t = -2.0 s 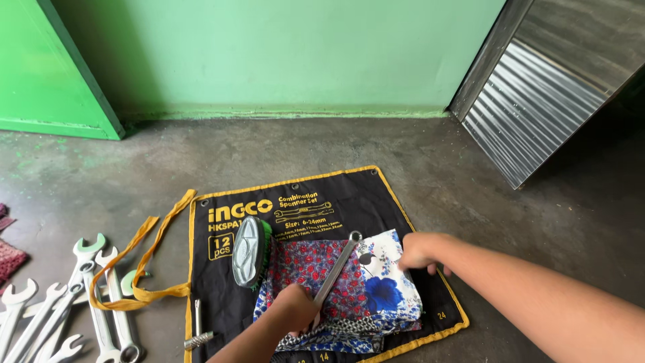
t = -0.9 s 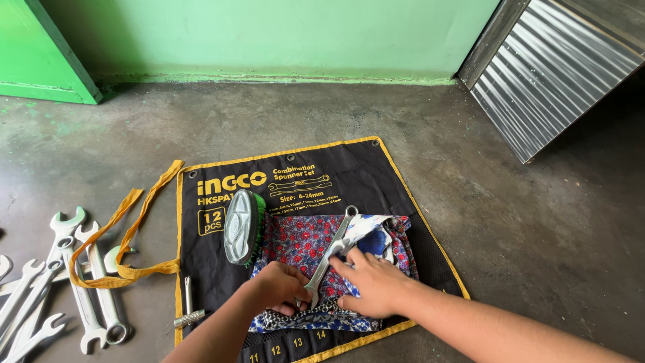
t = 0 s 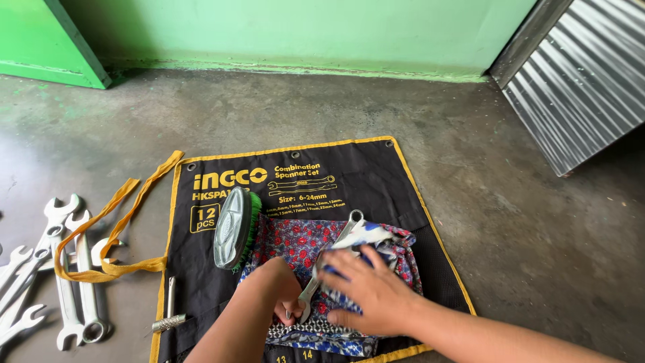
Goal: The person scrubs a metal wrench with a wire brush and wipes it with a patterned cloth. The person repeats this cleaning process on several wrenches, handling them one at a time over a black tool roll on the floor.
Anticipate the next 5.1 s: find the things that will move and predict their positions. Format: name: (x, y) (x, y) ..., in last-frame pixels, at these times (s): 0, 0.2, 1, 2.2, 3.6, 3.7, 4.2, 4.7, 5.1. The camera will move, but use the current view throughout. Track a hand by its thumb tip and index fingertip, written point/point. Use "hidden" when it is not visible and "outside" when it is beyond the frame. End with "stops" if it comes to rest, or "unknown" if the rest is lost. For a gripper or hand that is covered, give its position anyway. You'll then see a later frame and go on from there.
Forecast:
left hand: (294, 311)/(286, 313) (292, 317)/(288, 324) (332, 261)/(279, 284) (325, 272)/(280, 281) (324, 270)/(281, 290) (325, 274)/(281, 293) (324, 275)/(282, 297) (313, 267)/(283, 293) (312, 268)/(283, 295)
right hand: (330, 320)/(323, 271) (328, 304)/(321, 261) (342, 250)/(352, 216) (364, 224)/(371, 222) (370, 232)/(362, 220) (375, 231)/(367, 223) (375, 232)/(370, 225) (384, 221)/(386, 215) (353, 246)/(354, 227)

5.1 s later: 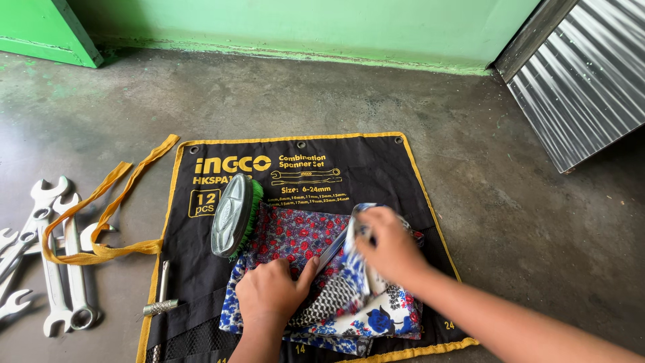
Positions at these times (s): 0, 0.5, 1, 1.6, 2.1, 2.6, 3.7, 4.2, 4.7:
silver combination wrench: (326, 256) (327, 256) (326, 257) (320, 251) (365, 269) (358, 264) (320, 266) stops
left hand: (316, 261)/(286, 288) (319, 258)/(285, 282) (318, 256)/(288, 284) (287, 230)/(297, 251) (348, 236)/(341, 238) (372, 267)/(357, 260) (268, 247)/(323, 228) (272, 243)/(324, 226) (279, 244)/(326, 228)
right hand: (357, 240)/(359, 221) (342, 266)/(350, 231) (354, 264)/(355, 237) (412, 258)/(406, 255) (400, 283)/(401, 277) (389, 302)/(397, 275) (367, 312)/(360, 282) (364, 320)/(359, 286) (376, 319)/(387, 305)

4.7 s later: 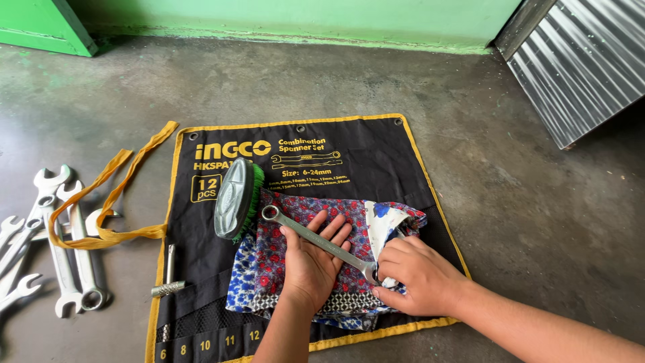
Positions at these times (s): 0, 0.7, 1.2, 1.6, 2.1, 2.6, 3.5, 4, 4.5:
silver combination wrench: (322, 243) (331, 232) (328, 244) stops
left hand: (280, 226)/(326, 209) (317, 212)/(331, 214) (334, 260)/(341, 280) (316, 255)/(305, 252) (310, 254)/(296, 244) (303, 253)/(297, 235) stops
right hand: (377, 296)/(388, 282) (388, 272)/(375, 252) (397, 261)/(400, 258) (379, 247)/(379, 239) (358, 218)/(369, 207) stops

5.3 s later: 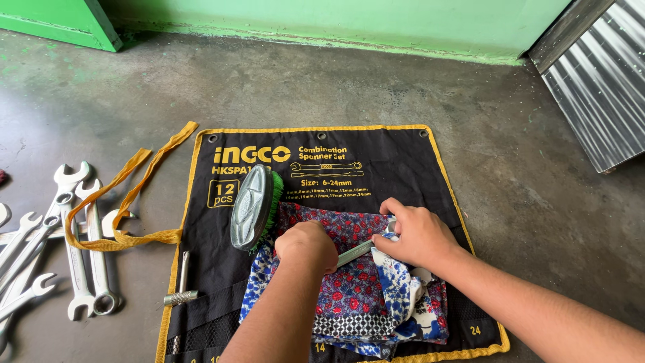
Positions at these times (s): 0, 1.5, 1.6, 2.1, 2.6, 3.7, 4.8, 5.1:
silver combination wrench: (346, 257) (345, 258) (345, 258) (343, 259) (298, 270) (293, 270) (298, 257) (302, 258)
left hand: (321, 271)/(316, 250) (321, 266)/(313, 243) (323, 264)/(313, 244) (324, 270)/(313, 252) (311, 259)/(302, 251) (347, 262)/(340, 246) (332, 268)/(335, 250) (326, 264)/(321, 244)
right hand: (378, 240)/(387, 215) (376, 239)/(385, 210) (378, 236)/(385, 212) (418, 267)/(416, 256) (435, 254)/(437, 249) (352, 235)/(355, 229) (360, 245)/(356, 233) (365, 244)/(363, 234)

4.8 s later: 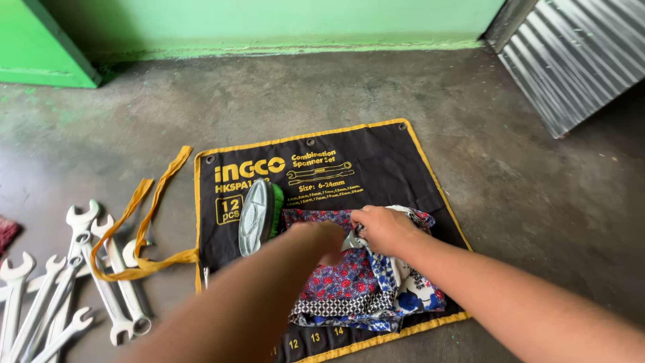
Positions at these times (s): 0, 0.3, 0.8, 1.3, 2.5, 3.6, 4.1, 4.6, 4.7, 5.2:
silver combination wrench: (307, 256) (312, 256) (303, 244) (302, 235) hidden (319, 216) (314, 209) (303, 213) stops
floral patterned cloth: (353, 269) (350, 269) (353, 275) (360, 276) (366, 272) (355, 277) (347, 278) (350, 277) stops
left hand: (341, 261)/(340, 245) (335, 258)/(327, 241) (339, 241)/(342, 228) (342, 234)/(346, 220) (361, 232)/(355, 218) (346, 215)/(341, 228) (336, 202)/(336, 217) (339, 194)/(326, 225) (341, 191)/(328, 226) (347, 190)/(331, 201)
right hand: (364, 236)/(359, 226) (368, 235)/(364, 225) (365, 213)/(365, 206) (365, 199)/(364, 206) (390, 185)/(385, 183) (360, 205)/(366, 185) (344, 199)/(352, 184) (373, 193)/(369, 177) (366, 205)/(361, 180) (374, 202)/(365, 190)

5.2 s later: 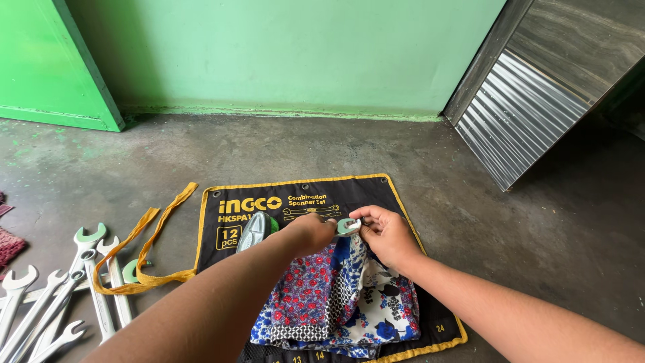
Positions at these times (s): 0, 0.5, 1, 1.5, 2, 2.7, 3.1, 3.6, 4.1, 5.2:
silver combination wrench: (300, 237) (288, 245) (293, 247) (290, 253) (297, 253) (293, 253) (292, 260) (322, 243) (324, 255) (294, 221)
left hand: (335, 219)/(321, 230) (336, 231)/(320, 240) (346, 243)/(328, 246) (340, 241)/(323, 245) (340, 239)/(325, 245) (323, 248)/(327, 249) (321, 217)/(319, 232) (335, 210)/(333, 199) (331, 197)/(327, 197) (247, 167)/(251, 182)
right hand: (357, 226)/(349, 216) (353, 235)/(351, 231) (360, 234)/(346, 234) (356, 249)/(351, 239) (360, 242)/(351, 240) (354, 239)/(346, 238) (369, 213)/(362, 207) (346, 218)/(337, 212) (330, 230)/(330, 228) (330, 258)/(333, 252)

